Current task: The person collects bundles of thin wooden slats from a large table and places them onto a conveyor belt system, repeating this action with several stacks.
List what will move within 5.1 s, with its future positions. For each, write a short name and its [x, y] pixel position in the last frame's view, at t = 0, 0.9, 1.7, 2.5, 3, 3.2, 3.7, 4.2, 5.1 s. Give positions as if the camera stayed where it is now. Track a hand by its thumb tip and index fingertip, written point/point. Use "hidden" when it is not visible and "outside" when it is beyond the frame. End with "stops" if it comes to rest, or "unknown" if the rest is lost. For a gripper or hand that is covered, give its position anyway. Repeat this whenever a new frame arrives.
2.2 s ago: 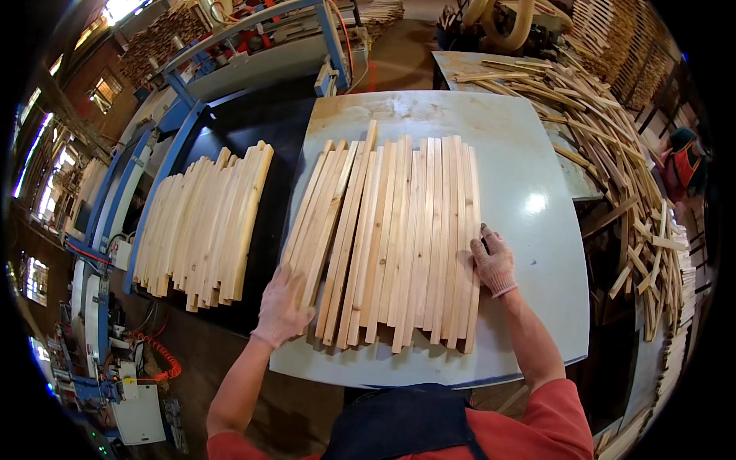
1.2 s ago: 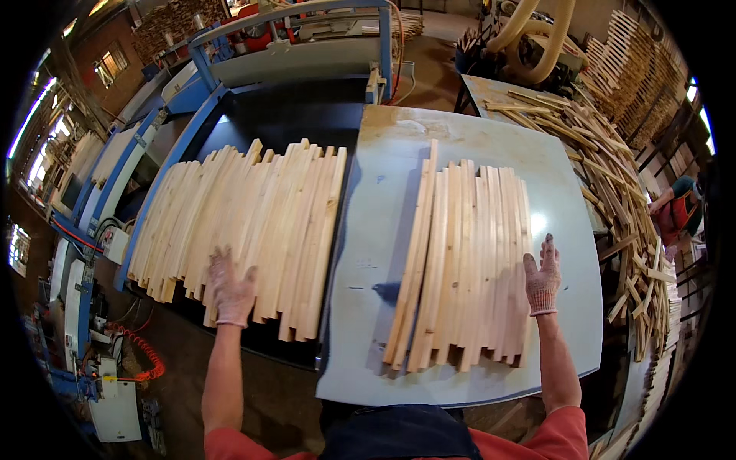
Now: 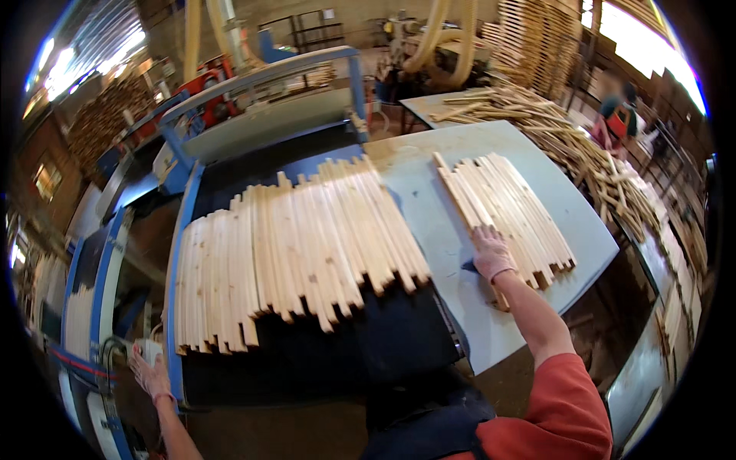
wide bundle of pale wooden slats: [506, 219] [507, 232] [481, 239] [475, 239] [476, 237] [478, 235] [396, 273] [251, 310] hidden
left hand: [156, 357]/[133, 350] [440, 319]/[431, 303] [478, 284]/[454, 268] [461, 256]/[433, 247] [464, 254]/[436, 243] [468, 252]/[436, 241] [365, 302]/[336, 280] [224, 323]/[200, 318] [442, 322]/[438, 305]
right hand: [482, 248]/[478, 229] [517, 225]/[526, 200] [521, 211]/[526, 220] [522, 203]/[523, 215] [519, 203]/[523, 213] [515, 203]/[524, 213] [440, 257]/[456, 262] [272, 308]/[288, 310] [455, 408]/[453, 400]

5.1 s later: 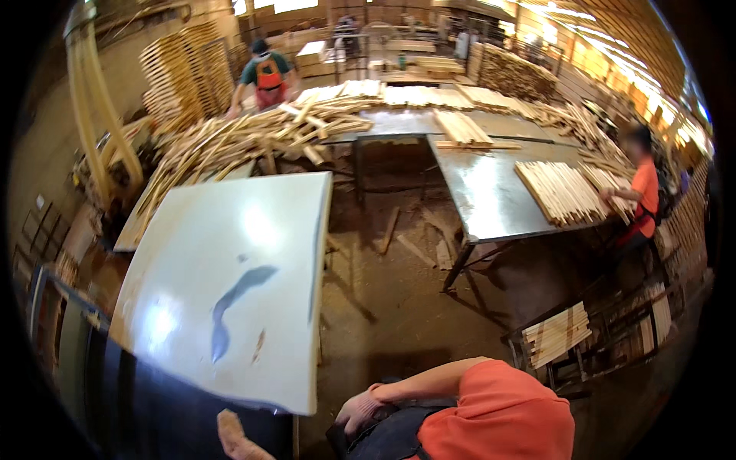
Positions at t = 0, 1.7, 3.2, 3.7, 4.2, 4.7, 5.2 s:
left hand: [243, 418]/[232, 407] [392, 175]/[393, 177] [367, 104]/[363, 104] [341, 111]/[341, 110] [345, 109]/[344, 109] [365, 100]/[360, 101] [380, 105]/[375, 109]
right hand: [352, 433]/[347, 427] [439, 212]/[440, 214] [391, 109]/[396, 110] [382, 106]/[382, 107] [375, 106]/[379, 103] [377, 100]/[383, 102] [386, 99]/[394, 101]

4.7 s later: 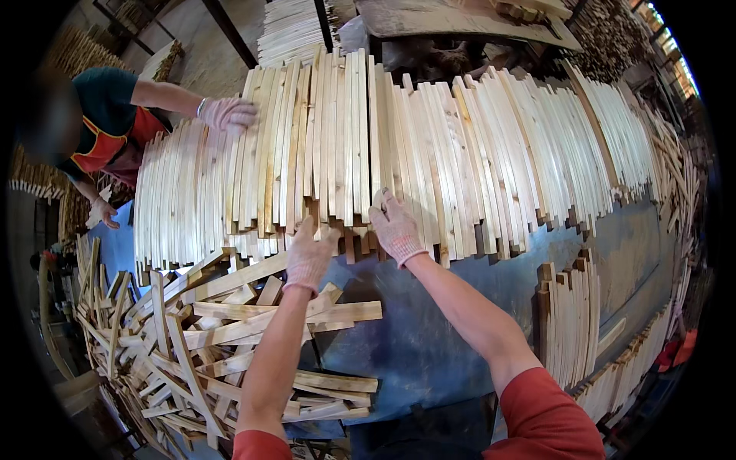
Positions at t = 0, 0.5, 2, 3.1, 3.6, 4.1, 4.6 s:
narrow bundle of wooden slats: [348, 140] [379, 168] [527, 363] [509, 343] [543, 328] stops
left hand: [330, 231]/[310, 218] [386, 268]/[370, 261] [501, 389]/[499, 388] [510, 368]/[502, 373] [424, 320]/[438, 307] [241, 239]/[228, 234] [250, 192]/[234, 198]
right hand: [370, 212]/[390, 190] [412, 242]/[435, 218] [529, 375]/[533, 371] [546, 392]/[558, 390] [511, 298]/[513, 289] [333, 197]/[351, 182] [309, 191]/[334, 185]

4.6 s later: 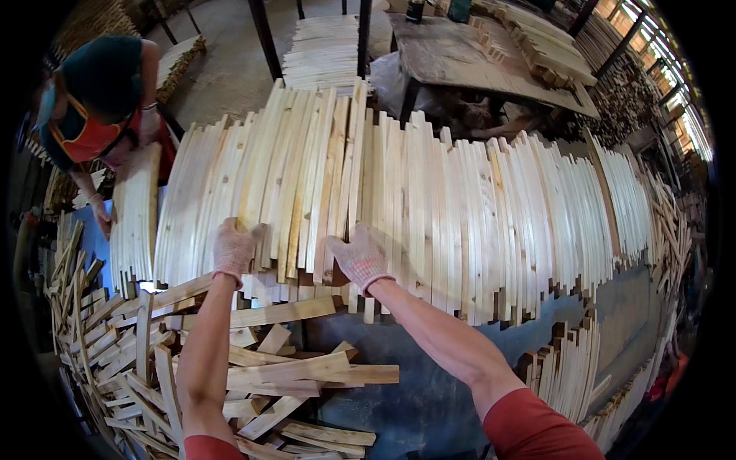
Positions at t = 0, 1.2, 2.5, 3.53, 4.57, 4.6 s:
bundle of yellowish wooden slats: [305, 178] [395, 218] [560, 421] [566, 410] stops
large bundle of wooden slats: [425, 213] [425, 213] [425, 213] [425, 213] [441, 232] [442, 234]
left hand: [265, 226]/[243, 227] [363, 256]/[328, 228] [538, 421]/[541, 401] [391, 315]/[359, 306] [389, 323]/[381, 325] [390, 329]/[381, 330]
right hand: [334, 238]/[357, 234] [429, 209]/[442, 220] [537, 440]/[530, 442] [489, 332]/[512, 304] [507, 327]/[531, 299] [508, 330]/[531, 302]

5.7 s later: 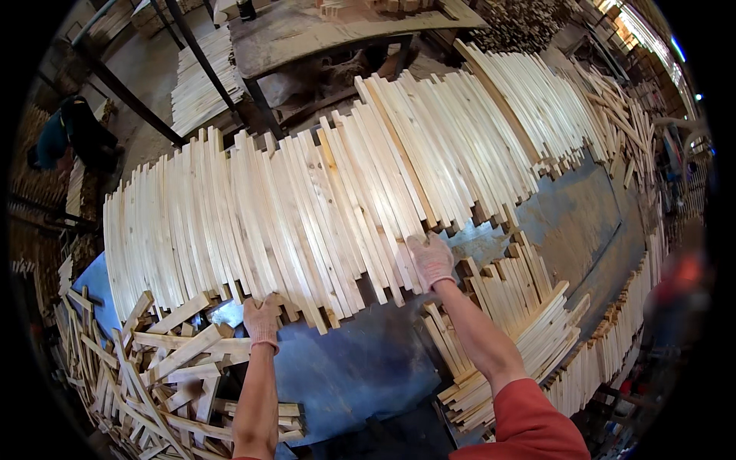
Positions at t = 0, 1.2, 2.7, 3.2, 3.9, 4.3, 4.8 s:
large bundle of wooden slats: [322, 224] [323, 240] outside hidden hidden hidden hidden
left hand: [271, 294]/[265, 305] [260, 301]/[267, 294] outside unknown
right hand: [407, 240]/[426, 240] [412, 264]/[410, 256] [367, 434]/[335, 414] outside outside outside outside

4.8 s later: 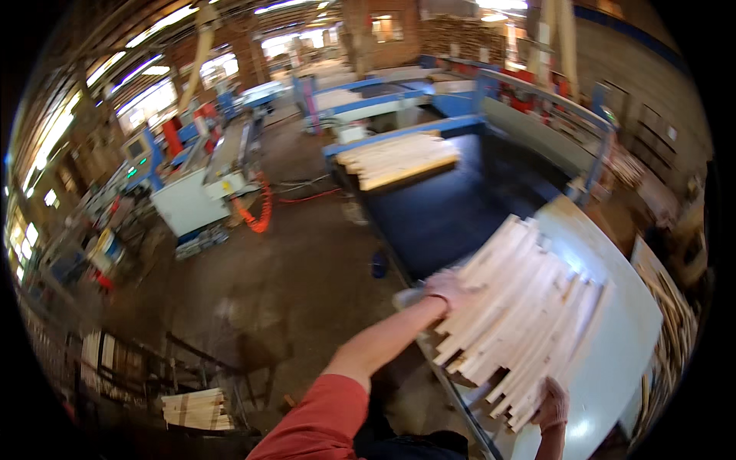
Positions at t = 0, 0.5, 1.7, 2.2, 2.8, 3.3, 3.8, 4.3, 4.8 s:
large bundle of wooden slats: [523, 316] [430, 213] [451, 156] [399, 121] [399, 121] [399, 121] [399, 121] hidden hidden
left hand: [481, 292]/[457, 273] [439, 232]/[428, 210] [402, 190]/[402, 178] [352, 147]/[342, 134] [353, 144]/[355, 142] [323, 271]/[327, 275] [367, 292]/[368, 294] [371, 356]/[375, 353] [418, 390]/[415, 382]
right hand: [552, 380]/[543, 377] [511, 309]/[501, 311] [485, 246]/[490, 261] [498, 259]/[509, 265] [486, 261]/[498, 267] [437, 265]/[445, 271] [338, 370]/[335, 373] [302, 410]/[300, 408] [294, 411]/[292, 407]

